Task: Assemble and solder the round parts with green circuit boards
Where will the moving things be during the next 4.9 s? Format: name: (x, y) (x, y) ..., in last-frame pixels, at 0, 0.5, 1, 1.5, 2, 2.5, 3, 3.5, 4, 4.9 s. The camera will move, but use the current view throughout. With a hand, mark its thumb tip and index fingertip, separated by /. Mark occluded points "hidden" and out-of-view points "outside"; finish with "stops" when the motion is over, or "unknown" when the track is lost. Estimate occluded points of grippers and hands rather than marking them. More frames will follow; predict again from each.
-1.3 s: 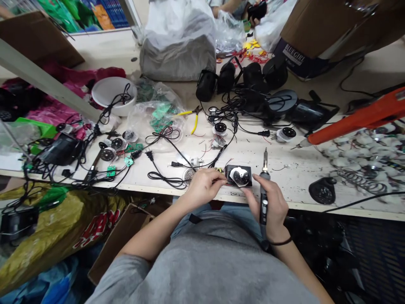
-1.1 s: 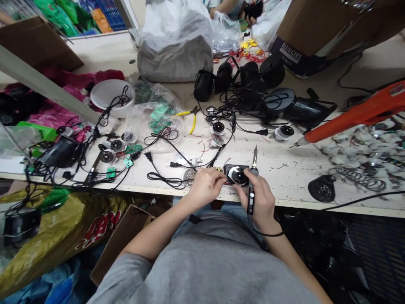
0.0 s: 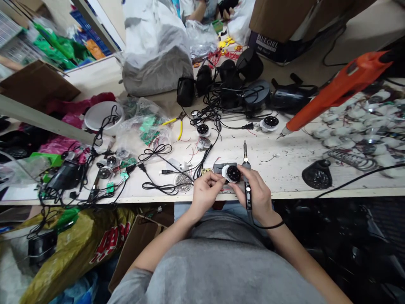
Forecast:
soldering iron: (247, 186) (255, 188) (246, 183) (256, 184) (295, 223) (278, 216) (277, 216) (276, 219) (269, 211) (245, 195)
right hand: (232, 181)/(236, 165) (240, 186)/(244, 168) (232, 180)/(237, 164) (239, 183)/(244, 165) (269, 207)/(255, 197) (254, 199)/(244, 191) (253, 199)/(243, 192) (252, 199)/(240, 194) (248, 203)/(249, 188) (233, 184)/(230, 173)

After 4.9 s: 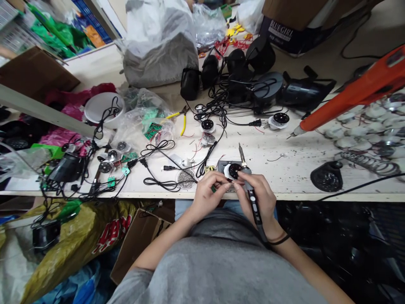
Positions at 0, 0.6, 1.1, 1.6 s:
soldering iron: (251, 196) (274, 217) (286, 234) (279, 226)
right hand: (238, 184)/(237, 173) (257, 207)/(254, 193) (266, 216)/(252, 210) (259, 210)/(248, 202)

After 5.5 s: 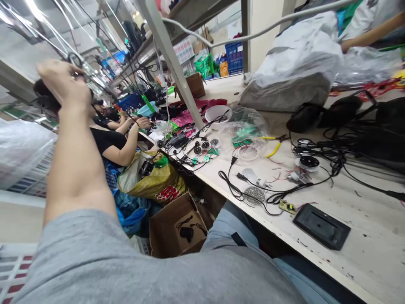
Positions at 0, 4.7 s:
left hand: (99, 82)/(90, 76) (276, 199)/(279, 195)

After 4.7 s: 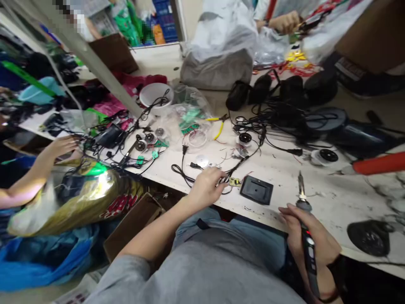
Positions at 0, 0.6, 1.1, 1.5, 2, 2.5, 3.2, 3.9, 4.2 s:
soldering iron: (307, 235) (303, 239) (255, 189) (265, 191) (270, 191) (275, 229) (275, 229) (279, 235) (288, 214)
small green circuit board: (234, 182) (235, 172) (237, 177) (243, 179) (242, 177) (239, 171) (239, 170) (242, 171) (243, 177)
left hand: (224, 181)/(225, 177) (238, 176)/(235, 164) (237, 176)/(228, 162) (239, 187)/(238, 169) (239, 186)/(242, 175) (235, 182)/(238, 169) (236, 182)/(238, 168) (236, 185)/(240, 168) (235, 191)/(243, 175)
right hand: (283, 212)/(285, 205) (283, 216)/(282, 208) (244, 176)/(245, 168) (251, 177)/(253, 168) (257, 177)/(257, 166) (258, 211)/(250, 199) (258, 210)/(250, 200) (263, 214)/(254, 206) (270, 198)/(277, 187)

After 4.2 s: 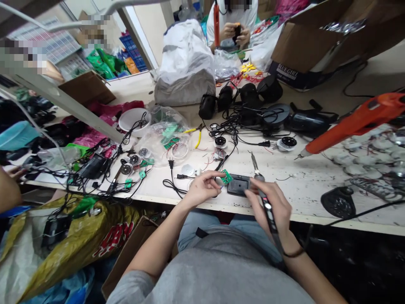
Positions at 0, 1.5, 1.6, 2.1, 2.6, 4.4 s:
soldering iron: (265, 201) (346, 254) (267, 212) (246, 190) (266, 189) (274, 201)
small green circuit board: (226, 177) (212, 175) (212, 177) hidden hidden hidden
black power cord: (175, 187) (174, 189) (174, 189) (183, 185) (160, 162) (176, 137)
left hand: (221, 192)/(226, 176) (218, 188)/(213, 174) (218, 189)/(212, 177) (202, 189)/(204, 188) (166, 151)/(169, 153) (211, 155)/(213, 149)
right hand: (249, 191)/(250, 179) (276, 208)/(286, 204) (249, 199)/(255, 194) (220, 177)/(233, 171) (241, 176)/(256, 171) (263, 192)/(263, 186)

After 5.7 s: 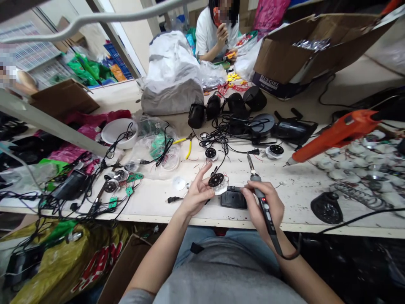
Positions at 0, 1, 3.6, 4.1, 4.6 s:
soldering iron: (261, 198) (239, 221) (267, 204) (270, 208) (273, 212)
round black and clear part: (218, 182) (220, 185) (238, 179) stops
green circuit board with red wires: hidden hidden hidden (158, 154) (174, 169)
left hand: (217, 190)/(212, 163) (214, 181)/(219, 174) (155, 144)/(153, 142) (156, 143)/(153, 145) unknown
right hand: (246, 190)/(248, 183) (228, 208)/(224, 205) (261, 196)/(250, 193) unknown

